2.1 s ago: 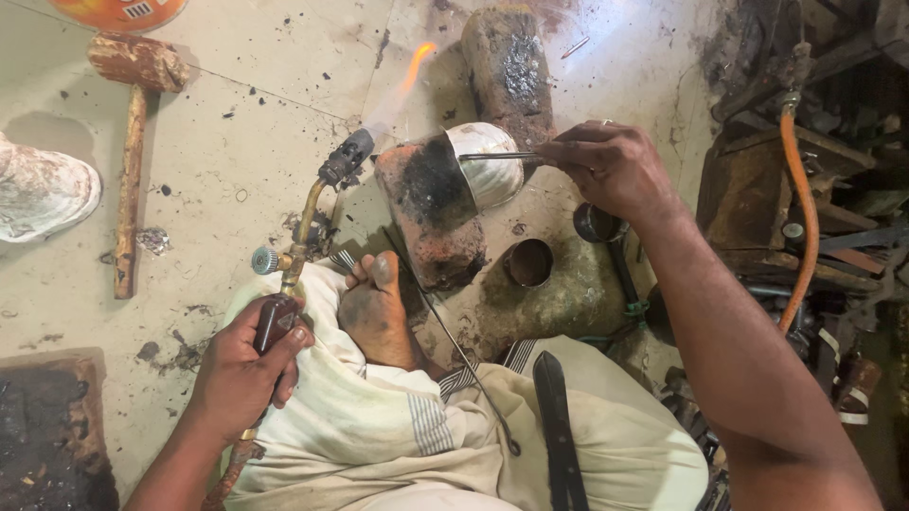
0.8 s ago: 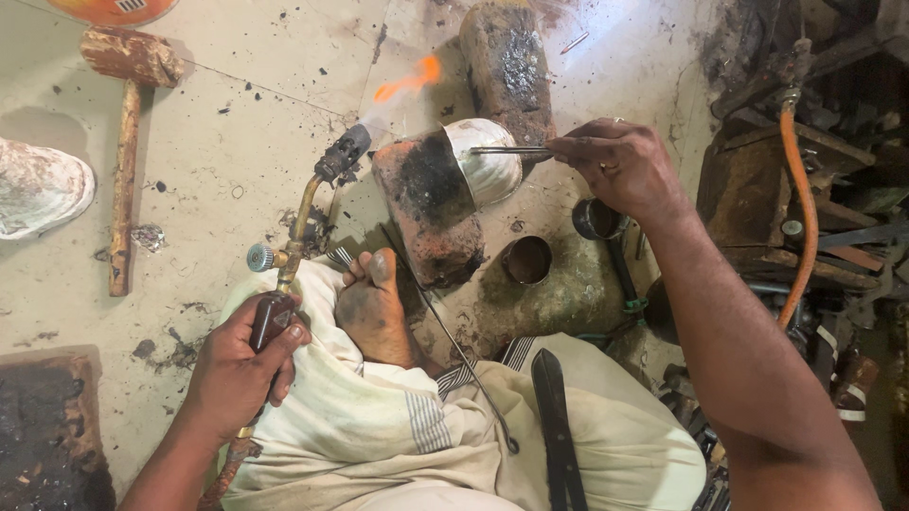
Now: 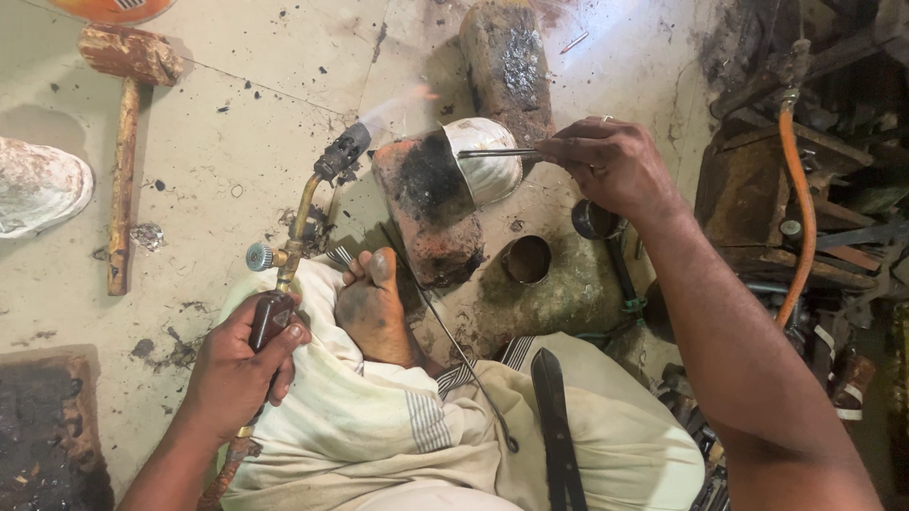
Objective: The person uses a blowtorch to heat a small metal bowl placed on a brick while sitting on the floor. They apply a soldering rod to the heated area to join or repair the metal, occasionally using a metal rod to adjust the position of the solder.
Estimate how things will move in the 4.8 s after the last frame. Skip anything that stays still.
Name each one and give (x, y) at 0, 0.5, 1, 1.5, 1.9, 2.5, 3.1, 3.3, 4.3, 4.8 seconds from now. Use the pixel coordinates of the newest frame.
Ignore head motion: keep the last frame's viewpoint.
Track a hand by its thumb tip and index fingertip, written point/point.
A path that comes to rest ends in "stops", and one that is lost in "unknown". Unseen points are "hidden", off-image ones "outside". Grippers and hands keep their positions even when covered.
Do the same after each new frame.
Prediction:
brass gas blowtorch: (293, 251) (292, 251) (296, 247) (364, 275) (415, 271) (406, 264) (409, 264) (410, 263) (403, 261) (403, 261)
metal tweezers: (511, 152) (522, 147) (628, 235) (627, 268) (618, 359) stops
left hand: (299, 329)/(300, 310) (299, 329)/(299, 312) (299, 325)/(301, 304) (350, 363)/(339, 331) (377, 387)/(372, 349) (372, 382)/(361, 353) (374, 382)/(365, 350) (373, 381)/(361, 351) (367, 377)/(355, 358) (365, 378)/(355, 360)
right hand: (552, 153)/(538, 150) (560, 151)/(549, 148) (643, 258)/(643, 242) (606, 302)/(616, 273) (361, 328)/(378, 281) (360, 298)/(379, 279) (365, 304)/(383, 280) (366, 302)/(385, 281) (361, 313)/(382, 305) (357, 308)/(379, 297)

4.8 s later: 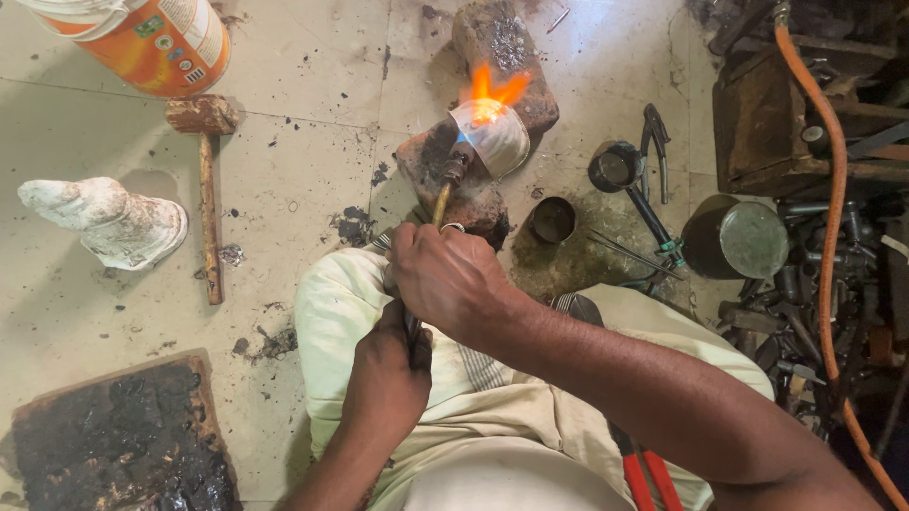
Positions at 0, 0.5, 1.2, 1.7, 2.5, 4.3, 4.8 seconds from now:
right hand: (404, 268)/(420, 256) (405, 266)/(423, 256) (423, 270)/(432, 255) (423, 270)/(430, 240) (397, 266)/(417, 238) outside outside

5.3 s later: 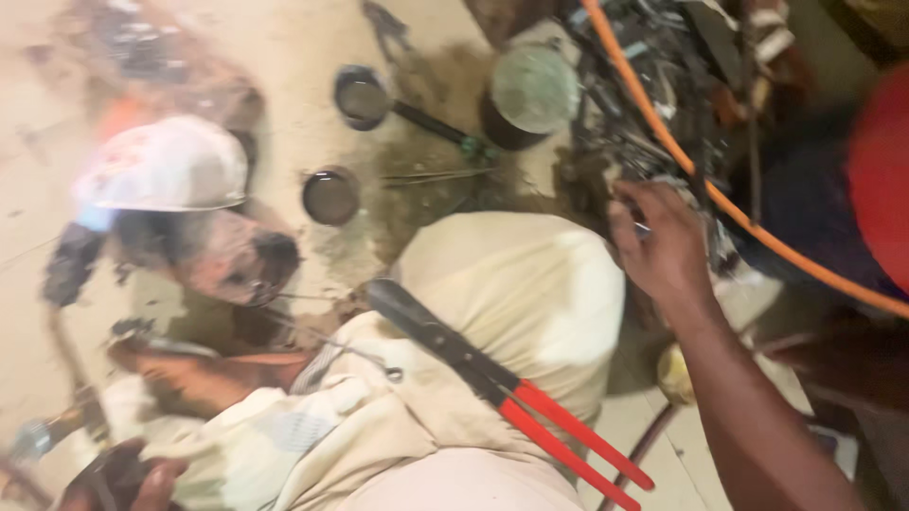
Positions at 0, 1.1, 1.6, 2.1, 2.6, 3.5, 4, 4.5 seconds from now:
brass gas blowtorch: (85, 400) (114, 370) (118, 376) stops
long thin metal rod with loop end: (330, 341) (324, 290) (373, 127) (291, 112) (289, 119) (282, 125) stops
left hand: (157, 471)/(136, 446) (159, 454)/(155, 433) (154, 469)/(151, 446) (154, 468)/(149, 443) (150, 472)/(144, 444) (150, 474)/(145, 450) stops
right hand: (615, 209)/(616, 188) (349, 324)/(338, 309) (428, 167)/(414, 151) (351, 114)/(334, 115) (357, 117)/(322, 115) (338, 117)/(310, 120) (333, 125)/(303, 124) (334, 126)/(304, 124)

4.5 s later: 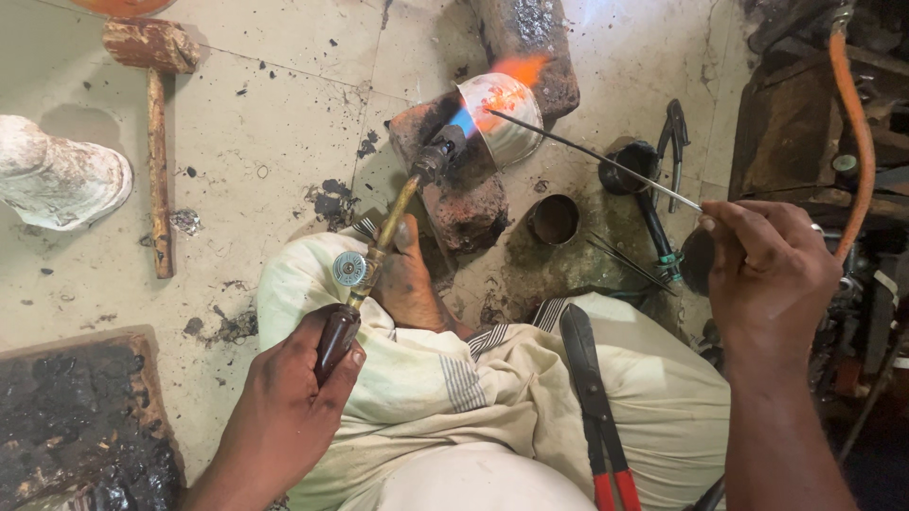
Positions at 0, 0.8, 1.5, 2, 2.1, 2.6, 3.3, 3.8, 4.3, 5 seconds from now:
long thin metal rod with loop end: (608, 163) (600, 168) (598, 168) (626, 167) (613, 152) (604, 170) (599, 174) stops
right hand: (723, 216)/(712, 202) (720, 220)/(706, 205) (715, 221)/(704, 211) (713, 230)/(709, 222) (702, 230)/(700, 225) (706, 239)/(701, 231) (701, 239)/(696, 234) (705, 240)/(698, 230) stops

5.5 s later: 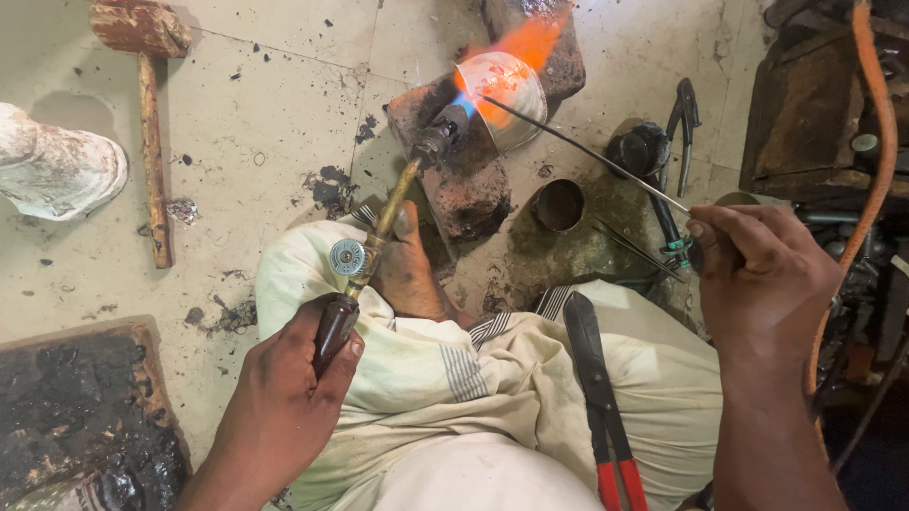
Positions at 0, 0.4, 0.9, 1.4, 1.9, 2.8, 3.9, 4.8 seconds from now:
brass gas blowtorch: (375, 241) (375, 241) (375, 240) (375, 241) (355, 233) (377, 240) stops

